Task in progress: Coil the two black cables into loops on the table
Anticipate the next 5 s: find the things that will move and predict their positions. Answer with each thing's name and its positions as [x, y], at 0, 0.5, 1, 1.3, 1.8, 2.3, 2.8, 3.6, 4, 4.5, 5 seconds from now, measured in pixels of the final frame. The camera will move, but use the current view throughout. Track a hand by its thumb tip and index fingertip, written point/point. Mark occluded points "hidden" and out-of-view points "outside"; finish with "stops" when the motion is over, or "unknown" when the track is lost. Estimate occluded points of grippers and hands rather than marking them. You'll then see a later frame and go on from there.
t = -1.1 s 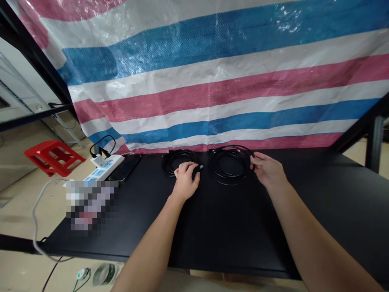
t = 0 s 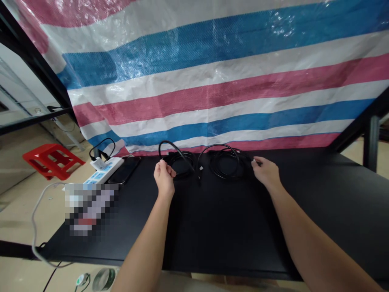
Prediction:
black cable with silver plugs: [204, 154] [197, 157] [200, 156] [209, 157] [214, 156] [217, 152] [227, 152] [215, 157] [213, 171] [195, 166] [174, 163]
left hand: [162, 156]/[165, 167] [152, 163]/[154, 167] [155, 162]/[156, 167] [152, 162]/[151, 165] [155, 164]/[154, 164] [159, 161]/[161, 167] [167, 157]/[170, 164] [180, 158]/[177, 174] [190, 161]/[186, 181] [180, 160]/[177, 158] [180, 173]/[178, 169]
right hand: [250, 161]/[249, 160] [247, 163]/[245, 157] [249, 163]/[250, 160] [269, 151]/[274, 155] [269, 146]/[273, 150] [261, 146]/[264, 155] [242, 154]/[256, 156] [215, 172]/[231, 173] [225, 161]/[235, 173] [208, 165]/[209, 171] [188, 159]/[191, 158]

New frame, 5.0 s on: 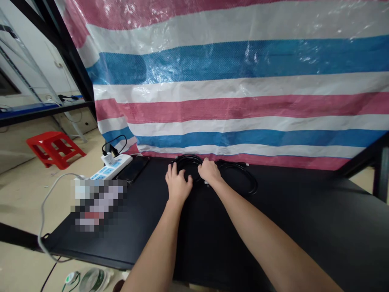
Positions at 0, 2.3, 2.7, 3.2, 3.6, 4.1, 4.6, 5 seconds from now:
black cable with silver plugs: [237, 177] hidden [213, 179] [216, 188] [221, 166] [223, 159] [221, 164] [227, 161]
right hand: [199, 165]/[201, 164] [282, 170]/[272, 167] [258, 179]/[258, 177] [234, 181]/[230, 177] [257, 170]/[261, 167] [277, 172]/[289, 172] [248, 171]/[258, 175] [256, 165]/[262, 172]

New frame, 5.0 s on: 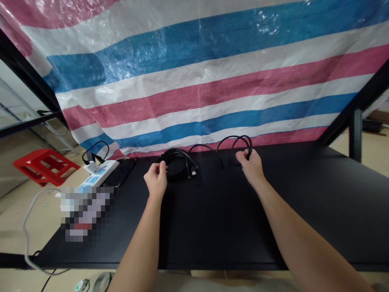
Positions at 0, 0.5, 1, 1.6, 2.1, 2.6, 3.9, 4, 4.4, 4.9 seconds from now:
black cable with silver plugs: [210, 150] [213, 155] [206, 171] [198, 170] [196, 168] [203, 170] [172, 165] [172, 166] [177, 166] [217, 162]
bundle of coiled black cables: [177, 166] [177, 166] [177, 166] [177, 166] [177, 166] [177, 166] [177, 166] [177, 166] [180, 168] [218, 163]
left hand: [163, 161]/[166, 168] [173, 164]/[173, 173] [182, 161]/[188, 168] [182, 166]/[180, 159] [182, 168]/[180, 167] [191, 174]/[187, 161] [170, 170]/[161, 164] [170, 170]/[162, 165] [170, 171]/[167, 165] [171, 170]/[173, 169]
right hand: [233, 150]/[240, 155] [243, 142]/[243, 157] [234, 151]/[225, 170] [209, 165]/[214, 173] [207, 164]/[212, 171] [212, 165]/[215, 173] [182, 158]/[182, 156] [180, 159]/[179, 158] [182, 176]/[186, 174] [224, 167]/[229, 170]

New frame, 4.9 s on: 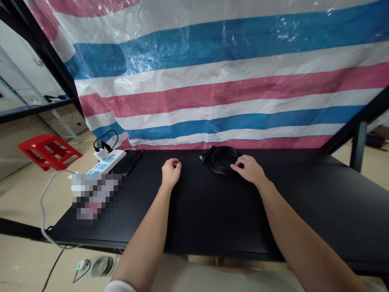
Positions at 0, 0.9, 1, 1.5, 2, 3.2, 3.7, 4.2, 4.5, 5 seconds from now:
black cable with silver plugs: [224, 159] [236, 159] [236, 159] [236, 159] [236, 159] [226, 154] [207, 152] [202, 162] [208, 154] [210, 153]
bundle of coiled black cables: [224, 161] [239, 162] stops
left hand: [178, 163]/[180, 162] [172, 164]/[172, 165] [172, 164]/[171, 165] [174, 165]/[174, 164] [175, 165]/[176, 164] [188, 158]/[188, 166] [164, 156]/[166, 161] [159, 160]/[159, 163] [155, 162]/[154, 164] [157, 159]/[157, 163]
right hand: [229, 165]/[234, 168] [250, 157]/[248, 159] [251, 157]/[249, 160] [251, 159]/[252, 158] [253, 158]/[253, 160] [264, 154]/[257, 150] [249, 159]/[248, 157] [253, 157]/[252, 157] [270, 146]/[268, 155] [264, 146]/[268, 150]

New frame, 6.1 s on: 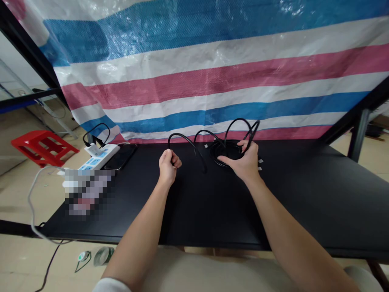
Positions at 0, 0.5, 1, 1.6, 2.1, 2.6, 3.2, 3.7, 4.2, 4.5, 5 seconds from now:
black cable with silver plugs: hidden hidden hidden hidden hidden hidden hidden [226, 150] [201, 141] [202, 142] [205, 148]
black cable with silver plugs: [219, 142] [223, 146] [203, 156] [197, 163] [193, 164] [182, 153] stops
left hand: [171, 145]/[171, 157] [176, 145]/[173, 159] [185, 151]/[186, 158] [181, 158]/[183, 152] [198, 181]/[201, 176] [184, 164]/[187, 159] [188, 163]/[181, 152] [197, 160]/[197, 158] [152, 142]/[161, 156] [144, 146]/[151, 158] [141, 148]/[147, 153]
right hand: [222, 151]/[239, 148] [254, 135]/[244, 154] [222, 152]/[218, 160] [203, 167]/[211, 167] [202, 167]/[207, 163] [226, 147]/[222, 155] [244, 148]/[244, 150] [244, 141]/[239, 147] [248, 147]/[247, 150] [255, 143]/[249, 145] [266, 139]/[264, 144]

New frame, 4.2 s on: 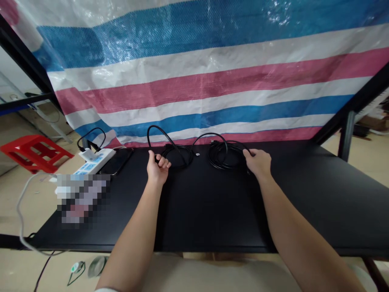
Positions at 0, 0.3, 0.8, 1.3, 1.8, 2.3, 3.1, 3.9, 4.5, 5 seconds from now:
black cable with silver plugs: [198, 144] [198, 145] [201, 151] [205, 147] [211, 140] [211, 143] [213, 154] [203, 166] [203, 167] [200, 168]
left hand: [148, 146]/[157, 160] [140, 150]/[147, 162] [137, 152]/[144, 157] [146, 151]/[148, 156] [165, 151]/[167, 154] [185, 157]/[185, 159] [196, 163]/[196, 160] [196, 164]/[190, 161] [188, 153]/[191, 158] [191, 152]/[181, 169]
right hand: [244, 149]/[242, 152] [250, 146]/[245, 147] [261, 141]/[259, 146] [236, 145]/[250, 147] [221, 151]/[238, 151] [231, 152]/[227, 156] [232, 144]/[234, 164] [209, 157]/[214, 155] [212, 154]/[213, 161] [211, 152]/[212, 162]

